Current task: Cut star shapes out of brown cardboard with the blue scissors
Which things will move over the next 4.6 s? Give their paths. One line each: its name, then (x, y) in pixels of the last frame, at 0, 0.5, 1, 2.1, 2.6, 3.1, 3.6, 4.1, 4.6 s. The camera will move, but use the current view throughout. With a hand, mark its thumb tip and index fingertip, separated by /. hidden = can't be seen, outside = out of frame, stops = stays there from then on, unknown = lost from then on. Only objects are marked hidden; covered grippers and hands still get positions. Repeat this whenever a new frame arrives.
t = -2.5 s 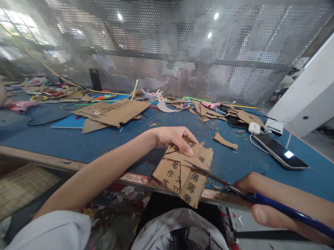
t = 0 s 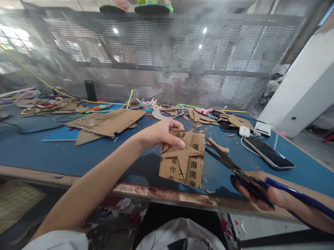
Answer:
blue-handled scissors: hidden hidden hidden (207, 141) (206, 141) (207, 138) (208, 134) (205, 138) (218, 128)
brown cardboard star: (183, 152) (182, 152) (187, 134) (178, 118) (179, 120) (185, 118) (188, 116) (185, 118) (179, 116)
square cardboard piece with printed characters: (182, 160) (182, 158) (188, 139) (183, 121) (183, 123) (185, 118) (189, 117) (186, 119) (181, 119)
left hand: (185, 148)/(176, 137) (184, 148)/(182, 139) (191, 126)/(187, 123) (180, 107)/(172, 117) (178, 107)/(171, 119) (188, 113)/(182, 113) (185, 115)/(183, 112) (187, 118)/(185, 113) (182, 118)/(179, 113)

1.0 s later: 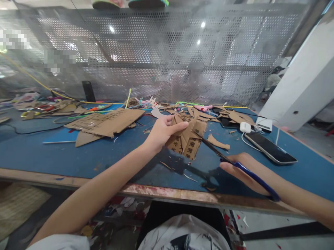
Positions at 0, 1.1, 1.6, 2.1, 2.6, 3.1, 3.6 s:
blue-handled scissors: hidden (206, 139) (206, 139) (206, 135) (207, 132) (204, 136) (217, 125)
brown cardboard star: (186, 132) (177, 116) (178, 118) (183, 116) (186, 114) (184, 116) (178, 114)
square cardboard piece with printed characters: (187, 137) (181, 119) (182, 121) (183, 116) (188, 114) (184, 117) (179, 117)
left hand: (190, 124)/(186, 121) (178, 105)/(170, 116) (176, 105)/(169, 118) (186, 110)/(180, 110) (184, 113)/(181, 110) (186, 115)/(183, 111) (180, 116)/(178, 111)

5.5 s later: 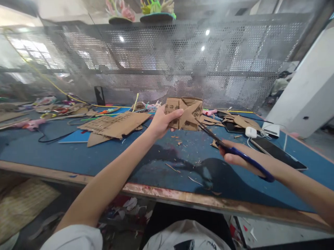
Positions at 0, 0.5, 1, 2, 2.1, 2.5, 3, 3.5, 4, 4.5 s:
blue-handled scissors: hidden hidden (226, 148) (226, 157) (226, 157) (224, 154) (225, 149) stops
brown cardboard star: (188, 114) (193, 118) (195, 121) (197, 127) (198, 127) (195, 122) (195, 120) (196, 121) (199, 123) (200, 124)
square cardboard piece with printed characters: (184, 114) (189, 119) (192, 123) (194, 127) (195, 127) (192, 124) (192, 120) (193, 121) (196, 123) (196, 123)
left hand: (186, 111)/(182, 110) (191, 116)/(188, 115) (194, 120)/(190, 117) (196, 124)/(193, 123) (196, 125)/(193, 123) (192, 120)/(189, 116) (193, 118)/(186, 115) (194, 117)/(187, 114) (196, 120)/(189, 117) (198, 124)/(189, 117)

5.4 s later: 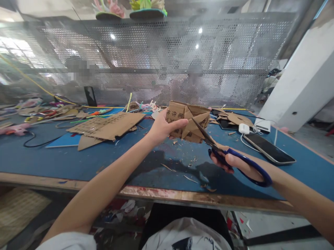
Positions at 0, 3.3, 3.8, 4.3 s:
blue-handled scissors: (222, 151) hidden (238, 185) (237, 186)
brown cardboard star: (193, 123) (182, 157) stops
square cardboard piece with printed characters: (188, 122) (189, 153) (188, 157) (187, 156)
left hand: (190, 121)/(181, 116) (187, 151)/(187, 150) (187, 155)/(189, 154) (186, 154)/(188, 150)

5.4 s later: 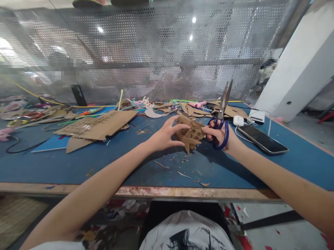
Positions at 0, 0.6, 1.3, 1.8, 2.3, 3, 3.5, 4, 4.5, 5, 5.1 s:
blue-handled scissors: (221, 122) (248, 114) (255, 116) (229, 115) (208, 138) (208, 139) (207, 145) (208, 145) (207, 145) (209, 138) (209, 136)
brown cardboard star: (188, 142) hidden hidden (44, 133) (44, 133) hidden hidden hidden hidden hidden hidden
square cardboard piece with printed characters: (191, 131) (215, 109) (228, 104) (196, 108) (170, 97) (181, 106) (186, 110) (188, 110) (191, 113) (160, 89) (157, 90)
right hand: (201, 129)/(213, 127) (225, 112)/(237, 112) (234, 110)/(242, 110) (212, 117)/(219, 121) (205, 142)/(202, 146) (210, 144)/(200, 152) (206, 150)/(203, 157) (203, 144)/(211, 160) (201, 144)/(207, 159) unknown

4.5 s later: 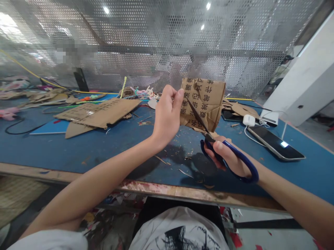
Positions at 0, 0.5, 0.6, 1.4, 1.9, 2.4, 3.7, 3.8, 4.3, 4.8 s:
blue-handled scissors: (215, 144) (216, 135) (216, 134) (215, 146) (215, 146) (215, 146) (215, 137) (212, 136) (219, 143) (219, 143)
square cardboard piece with printed characters: (202, 104) (167, 74) (164, 75) (218, 120) (222, 117) (220, 116) (194, 104) (189, 95) (204, 110) (207, 115)
left hand: (188, 88)/(178, 102) (157, 75)/(157, 79) (155, 73)/(154, 77) (198, 129)/(209, 131) (203, 115)/(202, 115) (208, 119)/(203, 118) (191, 99)/(185, 106) (182, 91)/(177, 100) (195, 102)/(189, 110) (198, 107)/(194, 116)

